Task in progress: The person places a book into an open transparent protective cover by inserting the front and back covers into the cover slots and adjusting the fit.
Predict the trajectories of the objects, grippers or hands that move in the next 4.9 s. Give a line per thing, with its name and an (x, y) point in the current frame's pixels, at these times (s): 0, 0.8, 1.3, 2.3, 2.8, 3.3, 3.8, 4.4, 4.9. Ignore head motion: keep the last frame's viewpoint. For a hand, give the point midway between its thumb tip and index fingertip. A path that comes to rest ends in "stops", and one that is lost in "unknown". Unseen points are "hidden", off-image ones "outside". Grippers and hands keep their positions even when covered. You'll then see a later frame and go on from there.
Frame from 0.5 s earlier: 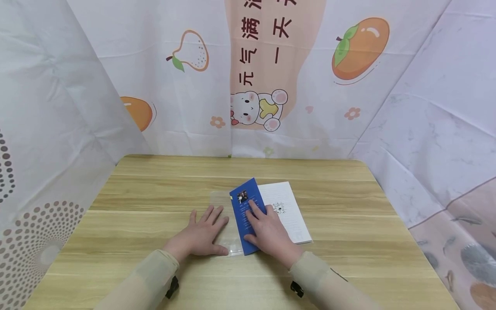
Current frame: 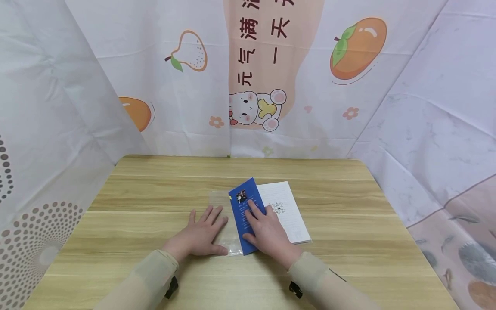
right hand: (248, 225) (254, 215) (256, 214) (264, 211) (265, 215) (266, 214) (265, 213) (262, 215) (262, 216)

